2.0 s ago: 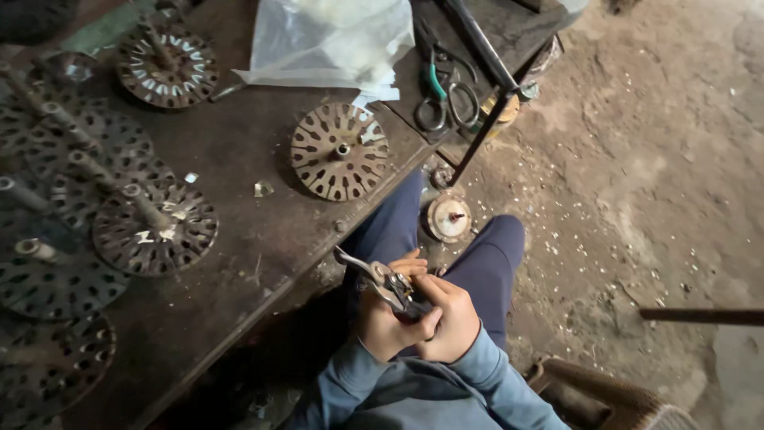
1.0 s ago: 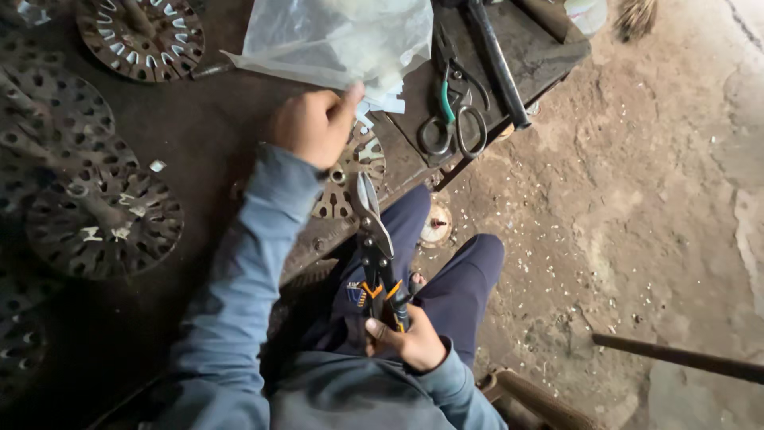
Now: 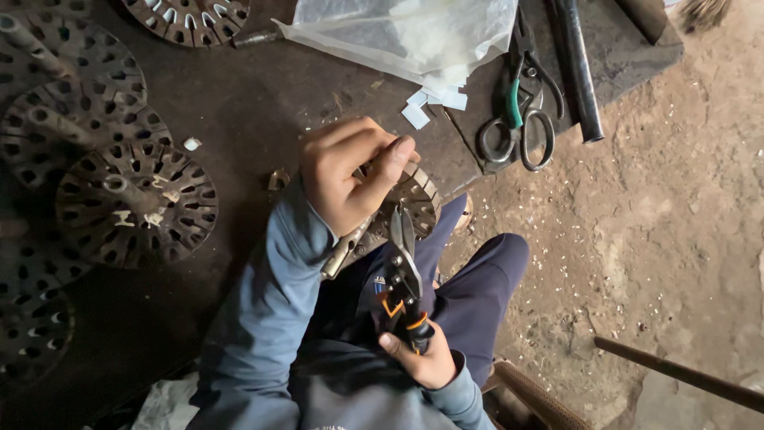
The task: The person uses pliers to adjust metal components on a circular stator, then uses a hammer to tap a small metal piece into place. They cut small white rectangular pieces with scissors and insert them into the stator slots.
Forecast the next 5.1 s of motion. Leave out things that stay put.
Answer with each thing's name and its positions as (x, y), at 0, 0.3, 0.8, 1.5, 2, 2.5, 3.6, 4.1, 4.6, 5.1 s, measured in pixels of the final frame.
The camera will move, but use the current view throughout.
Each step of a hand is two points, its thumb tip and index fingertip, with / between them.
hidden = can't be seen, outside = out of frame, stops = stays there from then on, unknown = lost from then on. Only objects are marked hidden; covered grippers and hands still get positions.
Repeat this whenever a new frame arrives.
tin snips with orange and black handles: (406, 287) (412, 293) (408, 308) (421, 257) (406, 250) (407, 253) (408, 252) (456, 257) (450, 234) (458, 235)
round slotted stator with shaft: (394, 203) (399, 208) (413, 227) (390, 154) (390, 154) (390, 154) (390, 154) (370, 150) (350, 149) (355, 147)
left hand: (406, 144)/(401, 155) (411, 155)/(402, 160) (441, 182)/(425, 179) (434, 300)/(446, 293) (435, 278)/(441, 285) (430, 290)/(435, 289) (428, 285)/(430, 296) (342, 160)/(316, 108) (342, 190)/(313, 136) (343, 190)/(314, 133)
right hand: (383, 339)/(390, 336) (387, 344)/(393, 329) (380, 376)/(377, 341) (405, 350)/(401, 344) (392, 344)/(408, 346) (401, 350)/(382, 335) (420, 355)/(378, 346) (461, 312)/(478, 284) (474, 289)/(491, 255) (482, 287)/(499, 251)

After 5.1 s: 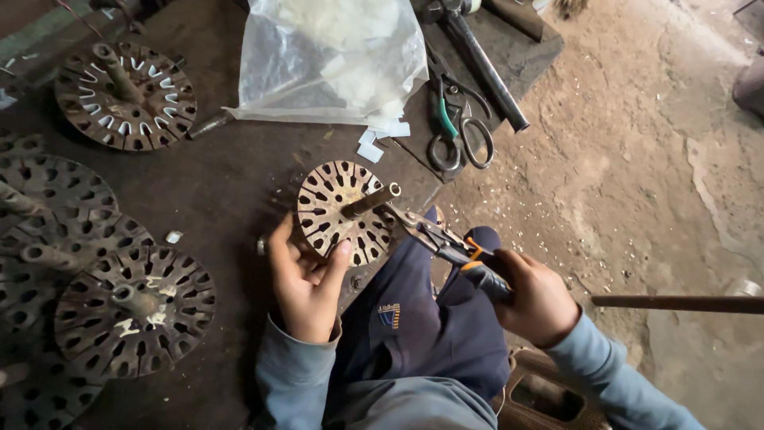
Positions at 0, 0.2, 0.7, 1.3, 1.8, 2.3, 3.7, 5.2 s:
tin snips with orange and black handles: (454, 251) (453, 238) (449, 211) (457, 197) (428, 287) (406, 295) (421, 290) (417, 300)
round slotted stator with shaft: (346, 213) (348, 214) (354, 215) (351, 214) (361, 218) stops
left hand: (344, 249)/(302, 210) (345, 250)/(302, 210) (349, 253)/(303, 227) (346, 248)/(298, 224) (332, 242)/(294, 202) (332, 244)/(303, 193) (443, 330)/(442, 318) (444, 333)/(452, 324)
right hand: (492, 289)/(494, 252) (497, 274)/(503, 252) (507, 233)/(505, 203) (494, 199)/(527, 173) (452, 347)/(443, 345) (423, 362)/(386, 362) (473, 376)/(422, 366) (467, 385)/(409, 380)

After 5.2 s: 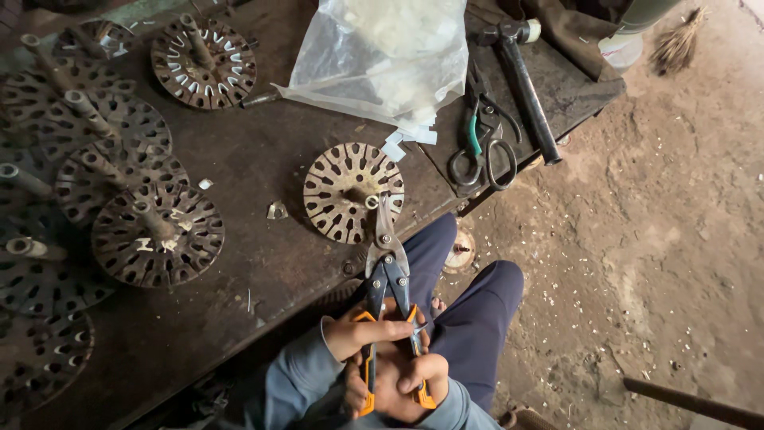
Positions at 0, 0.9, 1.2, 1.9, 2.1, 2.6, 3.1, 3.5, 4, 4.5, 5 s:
tin snips with orange and black handles: (388, 289) (394, 293) (391, 291) (389, 278) (381, 280) (389, 284) (373, 276) (374, 279) (359, 276) (351, 272) (350, 296)
round slotted stator with shaft: (353, 192) (353, 192) (353, 193) (346, 193) (348, 197) (347, 195) (351, 198) (348, 197) (347, 198) (349, 200) (345, 206)
left hand: (404, 327)/(417, 324) (340, 277)/(332, 271) (352, 173)/(340, 136) (341, 179)/(326, 144) (341, 180)/(329, 143) (339, 179)/(329, 147) (342, 179)/(334, 144) (340, 177)/(334, 145) (339, 178)/(329, 145) (338, 180)/(326, 151) (341, 190)/(314, 151)
right hand: (412, 386)/(357, 363) (432, 375)/(388, 368) (405, 383)/(380, 357) (415, 364)/(368, 346) (399, 368)/(353, 343) (397, 373)/(382, 353) (394, 372)/(333, 332) (381, 380)/(350, 343) (394, 359)/(348, 313) (362, 373)/(314, 314) (356, 399)/(330, 337)

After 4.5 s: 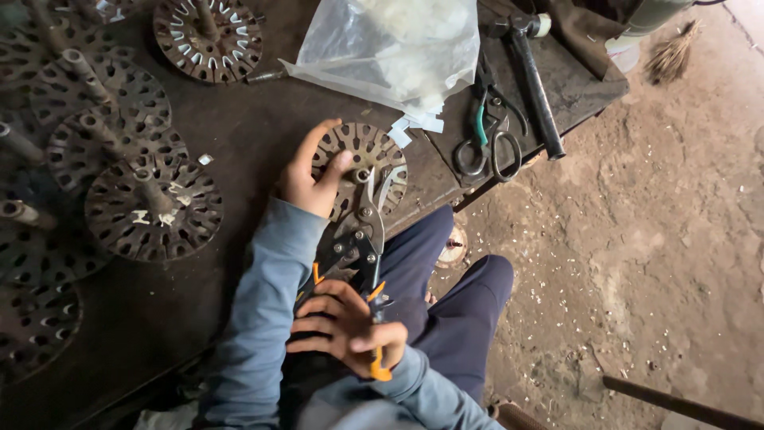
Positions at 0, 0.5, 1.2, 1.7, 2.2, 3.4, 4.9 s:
tin snips with orange and black handles: (356, 248) (353, 273) (389, 320) (397, 349) (464, 198) (452, 218) (462, 196)
round slotted stator with shaft: (359, 174) (355, 180) (329, 171) (329, 171) (334, 152) (354, 143) (355, 149)
left hand: (349, 155)/(338, 125) (350, 165)/(326, 123) (400, 409)/(395, 297) (443, 365)/(427, 334) (325, 133)/(311, 106) (352, 151)/(311, 103) (348, 154)/(315, 105)
right hand: (362, 347)/(316, 288) (355, 373)/(331, 312) (389, 406)/(389, 368) (413, 339)/(434, 311) (504, 233)/(514, 213) (473, 257)/(490, 228) (490, 223)/(503, 205)

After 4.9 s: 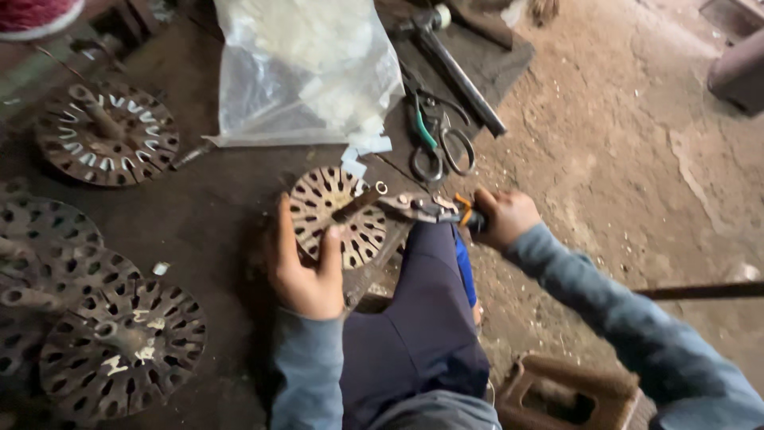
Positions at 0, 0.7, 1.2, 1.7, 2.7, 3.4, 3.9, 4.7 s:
tin snips with orange and black handles: (439, 210) (434, 202) (443, 206) (441, 209) (442, 217) (450, 226) (456, 200) (445, 237)
round slotted stator with shaft: (337, 217) (338, 223) (348, 228) (352, 236) (345, 244) (341, 249) stops
left hand: (333, 227)/(286, 195) (335, 230)/(284, 201) (336, 236)/(292, 205) (336, 241)/(296, 208) (328, 242)/(294, 204) (326, 246)/(294, 207) (325, 248)/(288, 209) (328, 244)/(295, 208)
right hand: (474, 227)/(480, 206) (475, 220)/(480, 199) (482, 221)/(485, 199) (480, 218)/(484, 197) (481, 232)/(484, 206) (491, 240)/(491, 209) (488, 200)/(500, 170) (485, 258)/(479, 221)

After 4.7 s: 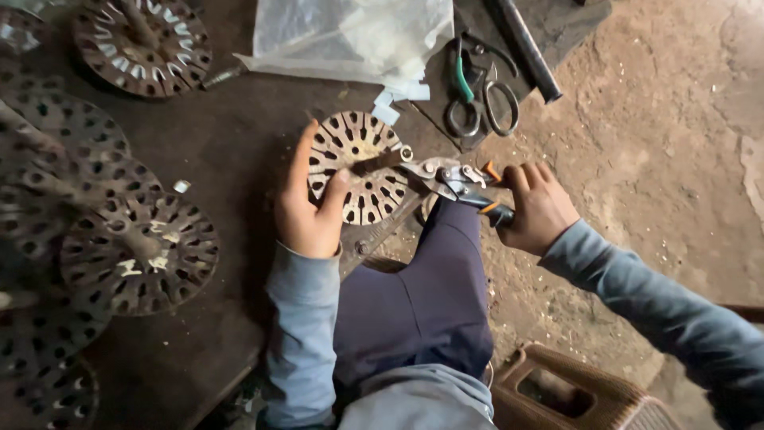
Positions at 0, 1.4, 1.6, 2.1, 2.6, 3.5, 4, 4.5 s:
tin snips with orange and black handles: (466, 188) (470, 227) (474, 226) (467, 236) (487, 243) (210, 119) (210, 103) (220, 115)
round slotted stator with shaft: (357, 168) (348, 188) (348, 188) (348, 188) (348, 188) (348, 188) (348, 188) (335, 193)
hammer with metal handle and white tip: (525, 45) (525, 45) (525, 45) (525, 45) (525, 45) (545, 40) (520, 11) (662, 178)
left hand: (343, 169)/(314, 124) (288, 167)/(272, 142) (259, 218)/(251, 189) (302, 254)/(303, 244) (440, 284)/(424, 240) (292, 156)/(178, 109) (262, 106)/(199, 83) (298, 176)/(300, 162)
right hand: (504, 215)/(505, 176) (444, 283)/(431, 257) (452, 276)/(438, 256) (462, 268)/(440, 247) (444, 288)/(439, 248) (530, 109)/(542, 108) (513, 17)/(522, 35) (605, 185)/(577, 183)

